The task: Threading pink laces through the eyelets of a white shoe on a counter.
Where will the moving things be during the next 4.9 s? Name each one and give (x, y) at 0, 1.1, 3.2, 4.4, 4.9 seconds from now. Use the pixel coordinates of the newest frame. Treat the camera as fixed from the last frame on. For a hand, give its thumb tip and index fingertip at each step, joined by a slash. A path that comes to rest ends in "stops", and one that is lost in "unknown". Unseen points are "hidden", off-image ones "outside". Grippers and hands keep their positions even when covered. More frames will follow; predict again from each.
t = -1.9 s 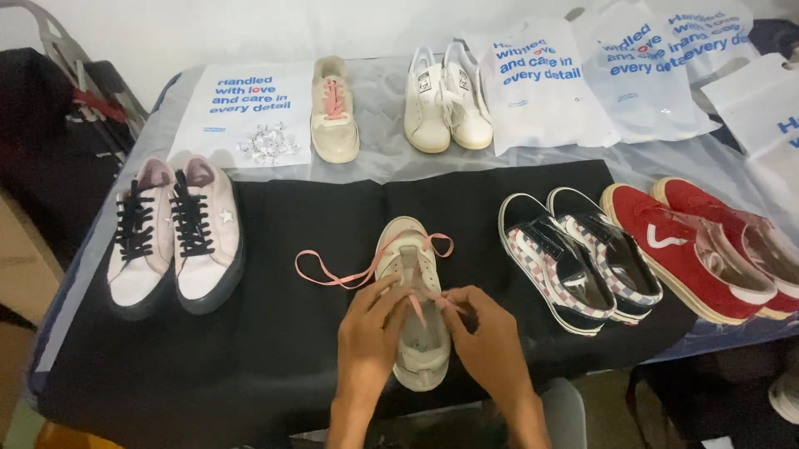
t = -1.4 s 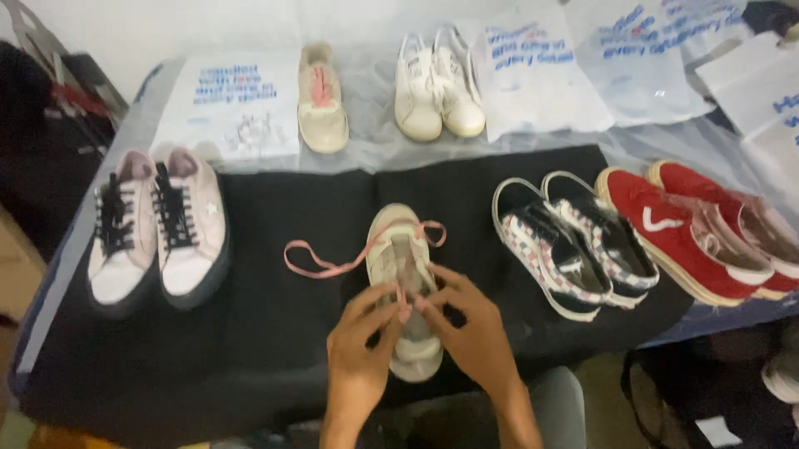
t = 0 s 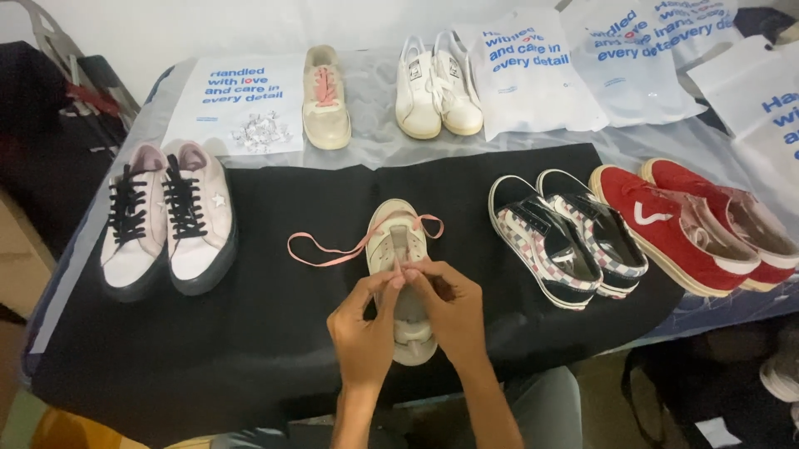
pink shoelace: (365, 243) (361, 244) (414, 297) (424, 324) (421, 317)
left hand: (396, 282)/(402, 278) (396, 192)/(391, 212) (408, 203)/(387, 211) stops
right hand: (411, 276)/(404, 266) (406, 291)/(401, 279) (475, 412)/(469, 391) (467, 432)/(456, 422) unknown

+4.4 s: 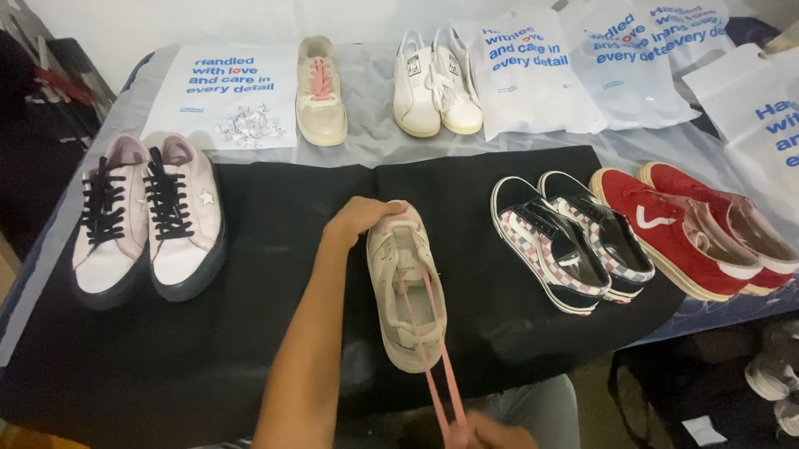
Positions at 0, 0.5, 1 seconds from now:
pink shoelace: (424, 331) (423, 323) (421, 314)
left hand: (407, 203)/(391, 213) (408, 205)/(387, 210) (392, 229)/(390, 233)

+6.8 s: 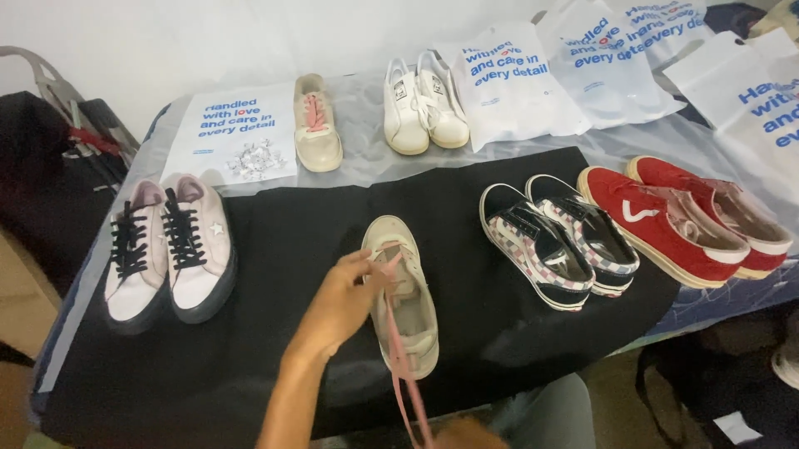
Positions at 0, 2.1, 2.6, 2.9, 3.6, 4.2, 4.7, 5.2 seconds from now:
pink shoelace: (396, 337) (388, 246) (388, 247) (394, 243) (390, 242) (397, 237) (394, 239) (384, 239)
left hand: (385, 272)/(396, 284) outside/(82, 442) (309, 326)/(312, 317) (394, 255)/(392, 256) (395, 250)/(394, 246) (400, 252)/(398, 249) (402, 257)/(401, 261) (385, 265)/(391, 261)

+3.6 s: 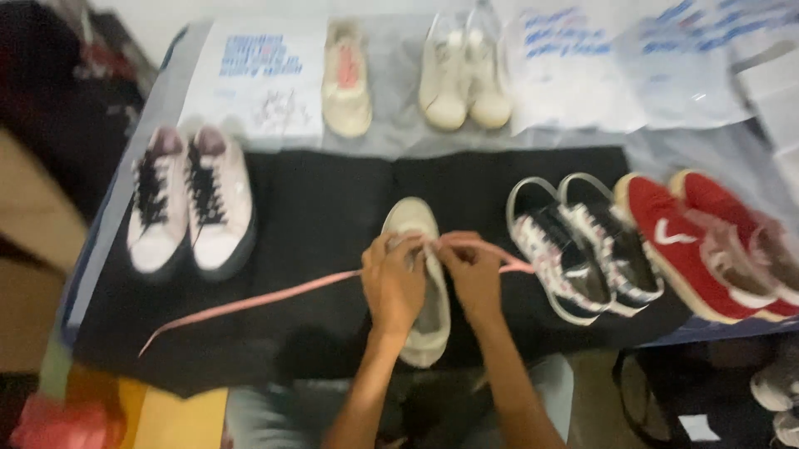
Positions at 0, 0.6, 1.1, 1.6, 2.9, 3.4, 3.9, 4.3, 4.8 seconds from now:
pink shoelace: (418, 242) (427, 239) (422, 238) (414, 241) (403, 251) (407, 254) (403, 248) (411, 240) (411, 239)
left hand: (422, 251)/(422, 246) (427, 254)/(425, 249) (427, 256)/(426, 258) (413, 271)/(418, 265) unknown
right hand: (432, 243)/(440, 240) (429, 252)/(431, 250) (426, 261)/(430, 254) (432, 254)/(423, 249) (432, 249)/(433, 258) (432, 248)/(429, 252) (436, 237)/(436, 229) (441, 239)/(436, 249) (423, 257)/(442, 259)

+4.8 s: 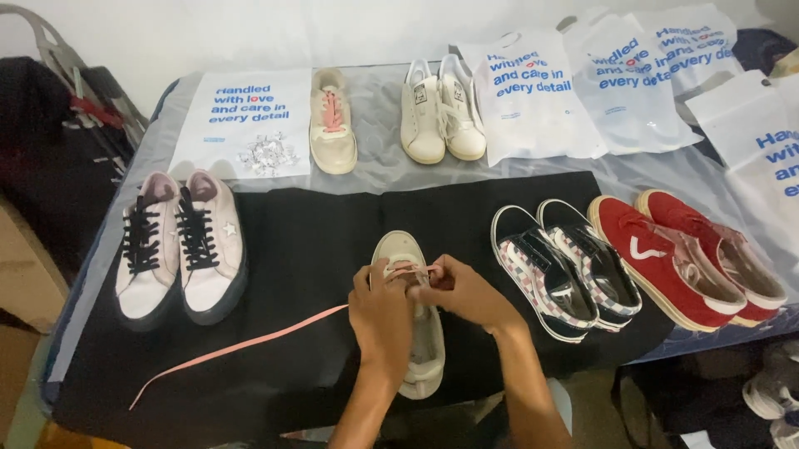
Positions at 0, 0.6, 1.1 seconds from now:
left hand: (401, 285)/(403, 285) (405, 281)/(408, 284) (414, 322)/(412, 327)

